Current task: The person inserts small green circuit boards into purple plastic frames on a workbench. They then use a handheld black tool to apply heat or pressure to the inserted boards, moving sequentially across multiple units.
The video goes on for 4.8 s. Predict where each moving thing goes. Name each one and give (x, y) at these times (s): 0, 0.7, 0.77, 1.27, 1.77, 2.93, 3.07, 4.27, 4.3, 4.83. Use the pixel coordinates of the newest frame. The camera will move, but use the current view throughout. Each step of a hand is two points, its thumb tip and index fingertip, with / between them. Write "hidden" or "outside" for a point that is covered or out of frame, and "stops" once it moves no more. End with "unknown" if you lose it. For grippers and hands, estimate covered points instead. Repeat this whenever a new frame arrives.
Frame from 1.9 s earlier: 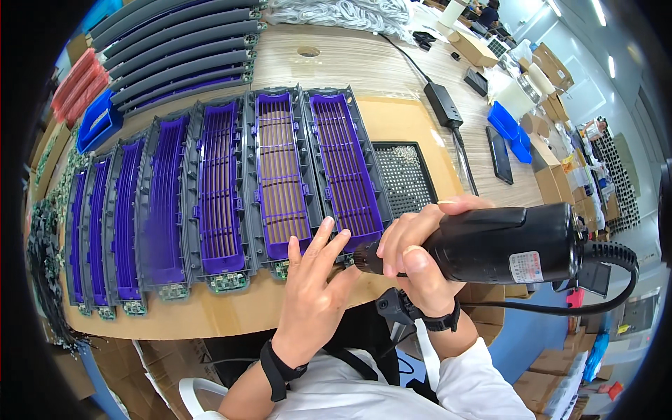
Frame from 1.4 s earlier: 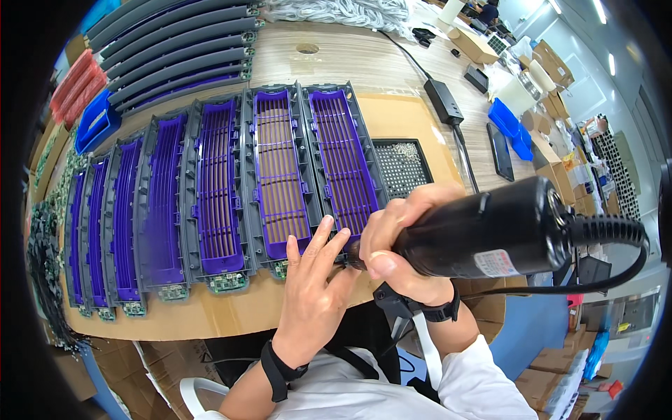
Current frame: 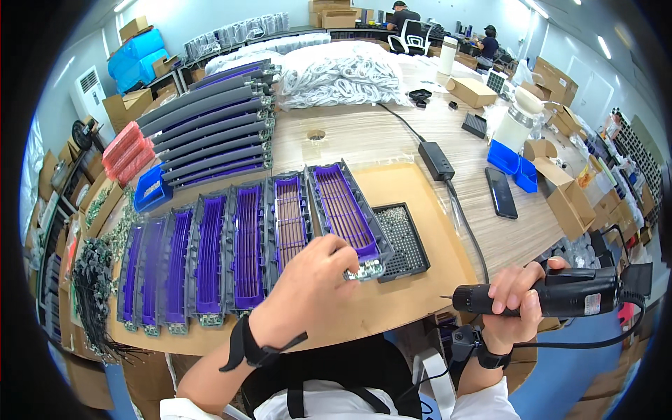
black electric screwdriver: (546, 295) (478, 253) (469, 254) (474, 251) (490, 259) (489, 257) (486, 258) (463, 262) (465, 263) (466, 243)
purple and gray plastic frame: (345, 213) (322, 162) stops
black perforated screw tray: (398, 241) (398, 241) (398, 241) (390, 246) (389, 271) (397, 270) (396, 271) (367, 271) stops
left hand: (350, 284)/(349, 269) (324, 206)/(327, 202) (325, 207)/(330, 202) (346, 241)/(356, 234) (367, 302)/(369, 299) (369, 311)/(365, 252) (370, 312)/(365, 254) (361, 331)/(357, 318) (352, 332)/(347, 319) (294, 321)/(296, 315)
right hand: (529, 294)/(554, 251) (452, 260)/(464, 239) (445, 260)/(458, 240) (445, 256)/(460, 240) (454, 259)/(471, 238) (456, 258)/(472, 239) (453, 259)/(469, 240) (426, 255)/(448, 226) (431, 255)/(453, 226) (431, 231)/(456, 207)

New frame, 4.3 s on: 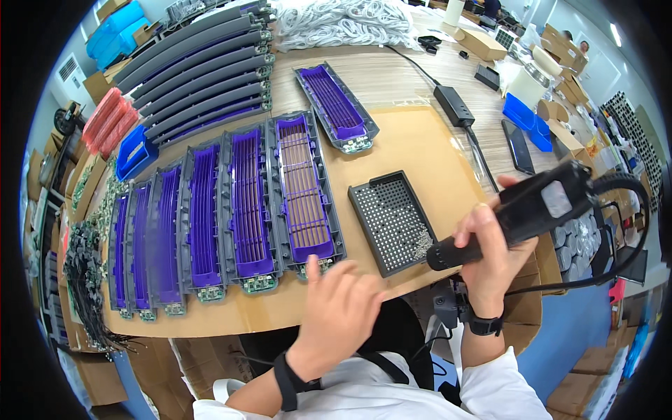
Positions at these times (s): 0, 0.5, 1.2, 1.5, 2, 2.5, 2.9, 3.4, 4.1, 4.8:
black electric screwdriver: (514, 217) (511, 195) (504, 221) (483, 219) (475, 219) (470, 220) (462, 214) (434, 257) (420, 252) (433, 236)
left hand: (377, 294)/(373, 280) (308, 284)/(310, 277) (318, 284)/(322, 278) (318, 284)/(325, 276) (318, 284)/(329, 277) (319, 285)/(328, 277) (319, 284)/(329, 277) (320, 284)/(330, 277) (320, 285)/(331, 276) (319, 283)/(322, 278)
right hand: (479, 206)/(499, 174) (474, 178)/(499, 153) (462, 215)/(494, 161) (410, 219)/(446, 167) (398, 220)/(435, 168) (396, 224)/(432, 172) (377, 232)/(406, 181) (369, 258)/(419, 191) (351, 259)/(394, 203) (349, 254)/(378, 183)

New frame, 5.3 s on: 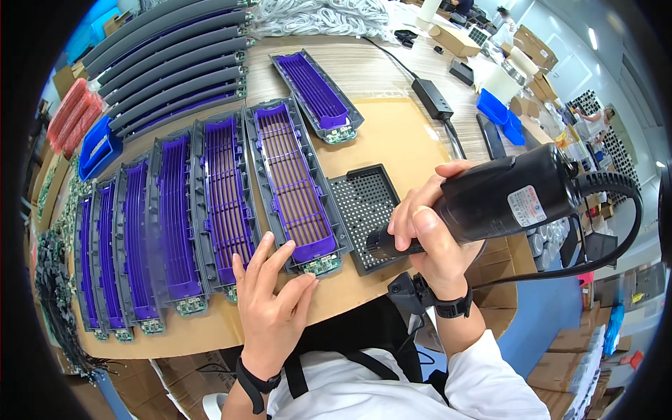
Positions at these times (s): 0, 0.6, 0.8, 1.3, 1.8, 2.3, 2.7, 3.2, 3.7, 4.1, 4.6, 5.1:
black electric screwdriver: (481, 204) (475, 203) (479, 205) (478, 200) (489, 226) (479, 247) (479, 249) (466, 252) (437, 240) (409, 230) (387, 226) (389, 220)
purple and gray plastic frame: (292, 184) (291, 181) (290, 182) (291, 181) (283, 187) (283, 187) (283, 187) (283, 187) (278, 189) stops
left hand: (307, 285)/(309, 284) (308, 286)/(310, 285) (308, 285)/(310, 285) (310, 286)/(310, 285) (319, 288)/(314, 273) (324, 288)/(326, 283) (329, 285)/(329, 282) (327, 285)/(328, 281) (311, 286)/(314, 279) stops
right hand: (404, 212)/(433, 158) (398, 211)/(427, 157) (403, 214)/(431, 159) (408, 210)/(436, 156) (457, 237)/(474, 154) (445, 265)/(458, 166) (440, 265)/(456, 169) (410, 275)/(434, 177) (333, 261)/(379, 180) (311, 257)/(332, 210) (288, 267)/(296, 217) (300, 256)/(320, 201)

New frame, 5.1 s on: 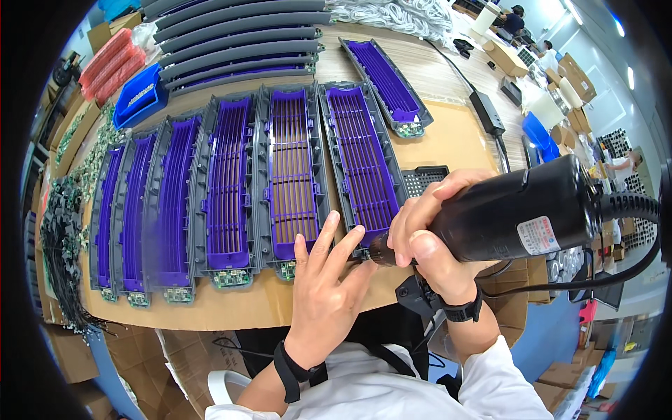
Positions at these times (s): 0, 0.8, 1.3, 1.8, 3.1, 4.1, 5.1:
black electric screwdriver: (488, 218) (534, 246) (556, 222) (546, 218) (478, 275) (443, 268) (465, 276)
left hand: (362, 275)/(369, 269) (364, 271)/(369, 265) (295, 283)/(295, 258) (300, 285)/(299, 269) (304, 283)/(315, 280) stops
right hand: (398, 240)/(422, 190) (470, 270)/(500, 157) (522, 210)/(540, 173) (498, 209)/(517, 172) (380, 284)/(432, 189) (323, 288)/(367, 232) (383, 295)/(422, 206)

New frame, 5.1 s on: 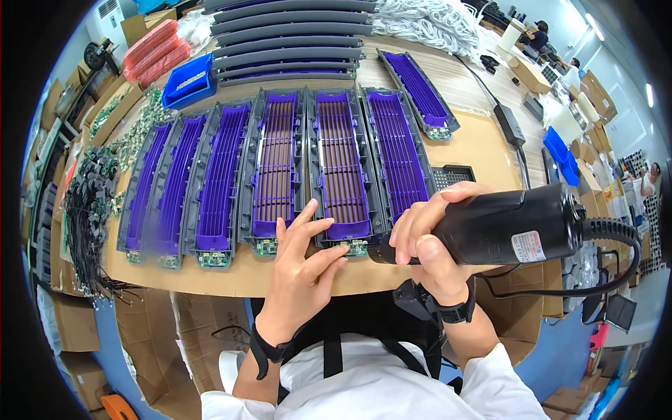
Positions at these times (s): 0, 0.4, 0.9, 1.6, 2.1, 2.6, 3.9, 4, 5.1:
black electric screwdriver: (483, 230) (480, 234) (479, 224) (458, 190) (471, 208) (473, 208) (482, 211) stops
right hand: (417, 242)/(448, 175) (421, 245)/(456, 178) (415, 237)/(451, 173) (514, 222)/(400, 138) (544, 236)/(402, 156) (391, 235)/(419, 184) (459, 234)/(448, 171) (457, 236)/(449, 172) (443, 237)/(446, 175)

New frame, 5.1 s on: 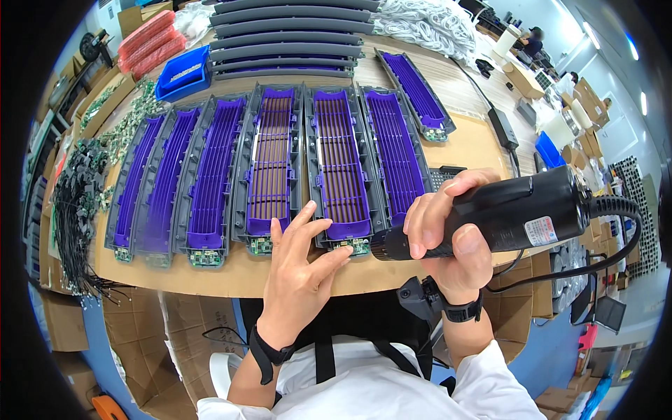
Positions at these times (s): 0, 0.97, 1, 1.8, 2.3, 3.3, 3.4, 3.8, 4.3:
right hand: (451, 236)/(451, 176) (436, 242)/(439, 178) (436, 242)/(440, 177) (448, 231)/(447, 171) (544, 262)/(427, 150) (564, 253)/(426, 165) (567, 252)/(423, 167) (566, 257)/(431, 167) (565, 244)/(446, 158)

